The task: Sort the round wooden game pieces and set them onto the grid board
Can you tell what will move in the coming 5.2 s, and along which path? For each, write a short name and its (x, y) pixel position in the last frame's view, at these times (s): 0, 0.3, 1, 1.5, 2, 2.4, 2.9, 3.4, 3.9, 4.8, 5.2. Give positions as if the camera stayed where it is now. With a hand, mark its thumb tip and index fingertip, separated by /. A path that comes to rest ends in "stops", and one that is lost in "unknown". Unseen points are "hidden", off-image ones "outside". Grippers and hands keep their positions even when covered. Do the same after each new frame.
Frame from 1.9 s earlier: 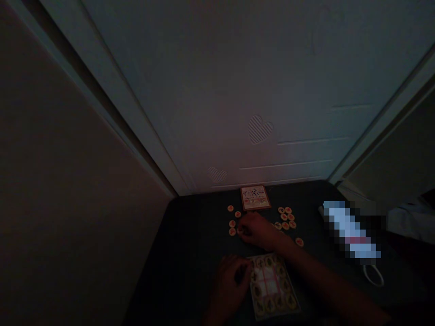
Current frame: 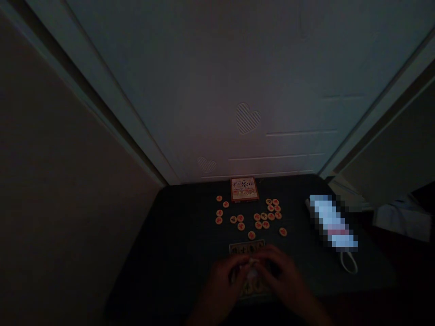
round wooden game piece: (253, 261) (260, 253) (247, 258) (245, 260) hidden hidden hidden hidden (244, 260) stops
left hand: (248, 265)/(254, 260) (230, 256)/(233, 247) (233, 270)/(238, 255) (231, 270)/(237, 263) (232, 269)/(237, 262) (231, 267)/(238, 259) (231, 267)/(237, 259) (231, 267)/(238, 256) (231, 266)/(236, 251) (233, 225)/(236, 220) (234, 223)/(236, 220)
right hand: (256, 265)/(251, 261) (262, 255)/(254, 252) (249, 263)/(243, 259) (247, 263)/(243, 263) (252, 270)/(243, 266) (250, 269)/(243, 266) (248, 266)/(242, 263) (248, 266)/(242, 263) (266, 246)/(262, 246) (277, 249)/(271, 249) (277, 249)/(271, 249)

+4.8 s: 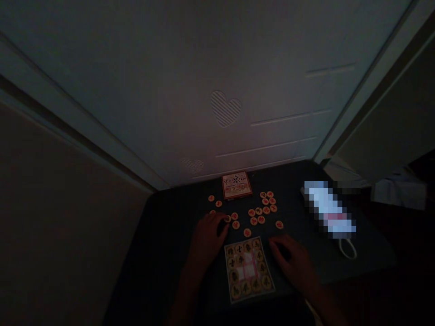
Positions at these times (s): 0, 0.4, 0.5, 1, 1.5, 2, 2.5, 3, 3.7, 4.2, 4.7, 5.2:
round wooden game piece: (228, 218) (228, 218) (228, 218) (225, 225) (237, 240) (231, 230) (237, 235) (248, 255) stops
left hand: (227, 225)/(229, 220) (228, 223)/(229, 219) (228, 222)/(230, 220) (226, 230)/(227, 221) (240, 245)/(239, 236) (232, 231)/(233, 226) (238, 239)/(236, 232) (249, 260)/(254, 256) (248, 264)/(252, 255) (249, 266)/(253, 254) (247, 265)/(252, 254) (243, 267)/(245, 256)

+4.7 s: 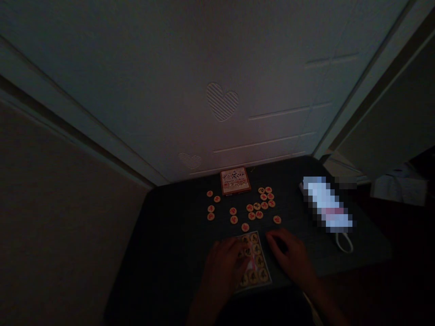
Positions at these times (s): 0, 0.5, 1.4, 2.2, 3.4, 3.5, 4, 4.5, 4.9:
round wooden game piece: (261, 190) (261, 190) (261, 190) (260, 190) (266, 240) (265, 241) (264, 250) (251, 259) (246, 256)
left hand: (244, 258)/(249, 248) (240, 260)/(243, 250) (223, 244)/(224, 243) (223, 245)/(224, 243) (224, 244)/(226, 240) (224, 244)/(226, 239) (227, 249)/(229, 244) (249, 262)/(251, 258) (245, 259)/(246, 254)
right hand: (270, 239)/(266, 239) (270, 239)/(266, 239) (269, 235)/(266, 234) (260, 188)/(260, 188) (265, 243)/(261, 236) (264, 245)/(260, 237) (267, 250)/(260, 243) (252, 266)/(251, 259) (251, 265)/(246, 255)

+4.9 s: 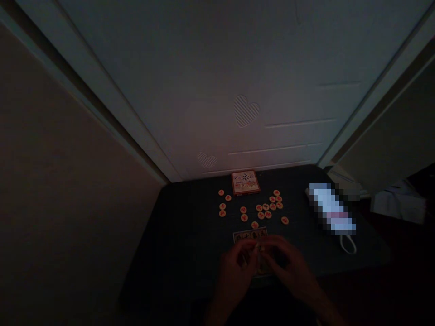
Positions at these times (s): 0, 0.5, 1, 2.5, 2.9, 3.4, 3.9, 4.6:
round wooden game piece: (259, 247) (259, 249) (253, 257) (249, 258) stops
left hand: (258, 250)/(259, 246) (233, 243)/(234, 238) (234, 247)/(235, 239) (233, 248)/(235, 239) (248, 256)/(254, 251) (245, 254)/(252, 249) (228, 243)/(230, 241) (229, 244)/(230, 235)
right hand: (264, 255)/(259, 246) (263, 258)/(257, 250) (255, 263)/(250, 261) (264, 252)/(258, 250) (275, 241)/(270, 238) (272, 244)/(267, 240) (272, 213)/(269, 213) (265, 205)/(263, 206)

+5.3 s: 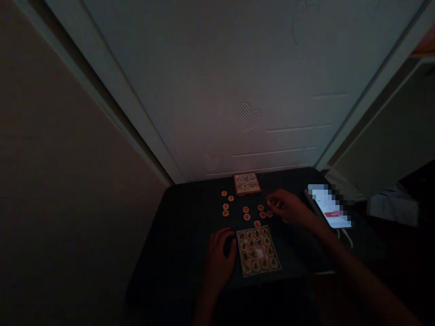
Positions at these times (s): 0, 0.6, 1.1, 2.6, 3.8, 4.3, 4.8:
round wooden game piece: (269, 203) (276, 236) hidden (251, 237) (256, 242) (262, 250) (262, 250)
left hand: (233, 241)/(234, 234) (234, 241)/(235, 234) (249, 248)/(250, 241) (252, 242)/(250, 236) (258, 247)/(258, 239) (263, 253)/(264, 249) (263, 253)/(265, 253)
right hand: (270, 207)/(266, 202) (277, 238)/(272, 235) (272, 245)/(266, 239) (282, 235)/(280, 236) (280, 237)/(277, 239) stops

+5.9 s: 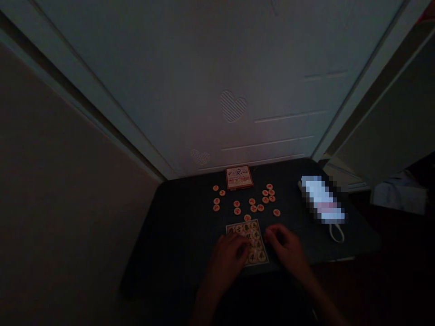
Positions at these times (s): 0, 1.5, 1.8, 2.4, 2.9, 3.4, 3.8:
left hand: (247, 248)/(252, 248) (239, 241)/(237, 223) (239, 241)/(238, 223) (238, 240)/(245, 228) (239, 239)/(245, 226) (230, 234)/(233, 224) (232, 227)/(234, 225)
right hand: (267, 232)/(265, 234) (257, 244)/(257, 227) (257, 244)/(255, 228) (257, 243)/(253, 229) (258, 241)/(253, 227) (261, 236)/(256, 228) (263, 213)/(257, 210)

